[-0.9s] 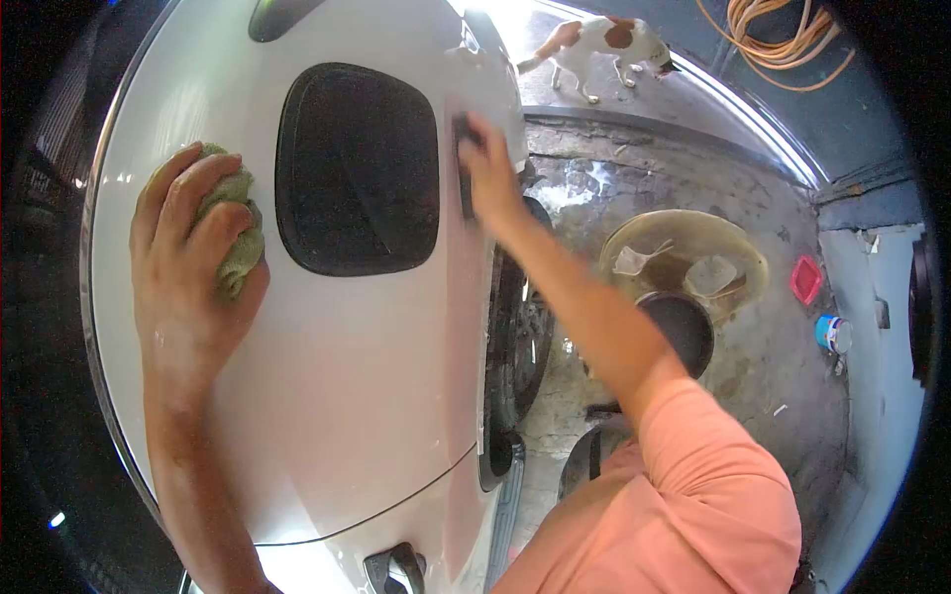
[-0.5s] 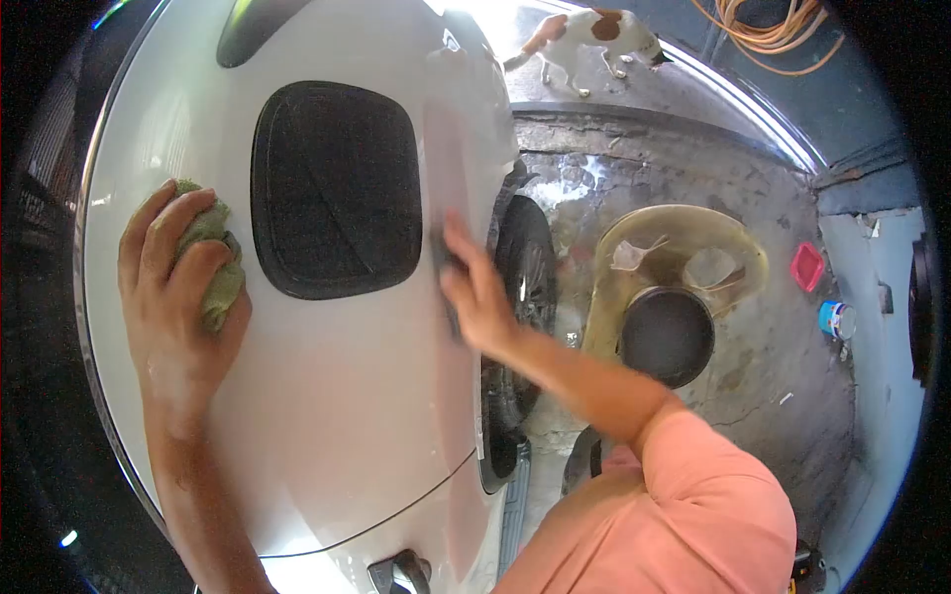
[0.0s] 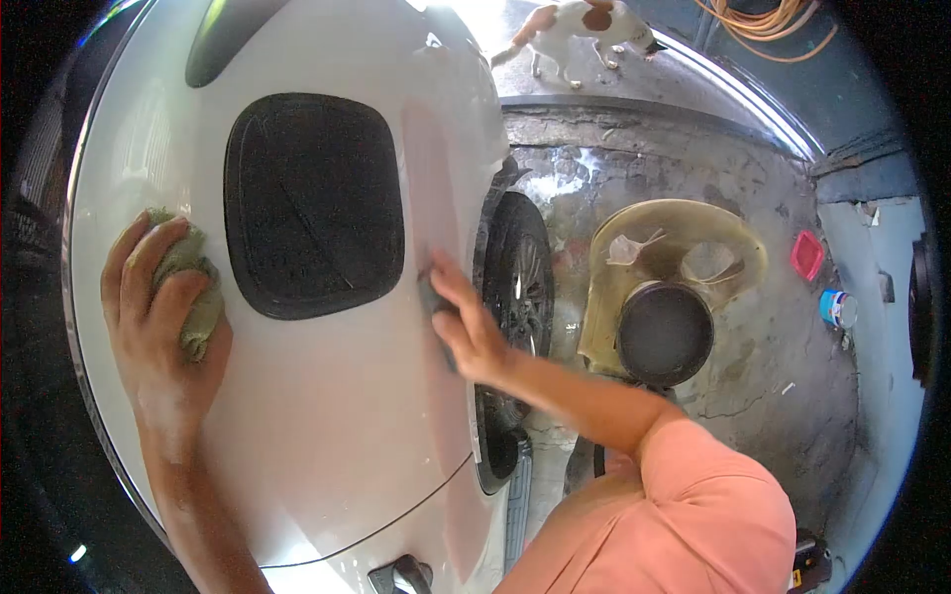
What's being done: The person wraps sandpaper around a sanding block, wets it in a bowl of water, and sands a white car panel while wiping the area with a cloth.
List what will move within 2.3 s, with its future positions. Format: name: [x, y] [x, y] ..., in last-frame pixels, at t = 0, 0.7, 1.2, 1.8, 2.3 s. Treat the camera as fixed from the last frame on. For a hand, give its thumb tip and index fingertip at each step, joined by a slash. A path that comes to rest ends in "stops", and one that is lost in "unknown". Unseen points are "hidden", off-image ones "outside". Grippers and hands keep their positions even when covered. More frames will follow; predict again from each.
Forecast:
green cloth: [186, 282] [198, 261] [441, 98] [486, 411] [530, 511]
black sanding block with sandpaper: [438, 315] [716, 383] [727, 521] [708, 547] [716, 549]
left hand: [189, 310]/[188, 277] [198, 281]/[189, 199] [457, 138]/[463, 126] [479, 420]/[483, 415] [527, 515]/[535, 508]
right hand: [436, 317]/[431, 275] [705, 358]/[690, 328] [724, 500]/[724, 490] [712, 526]/[716, 515] [719, 540]/[722, 531]

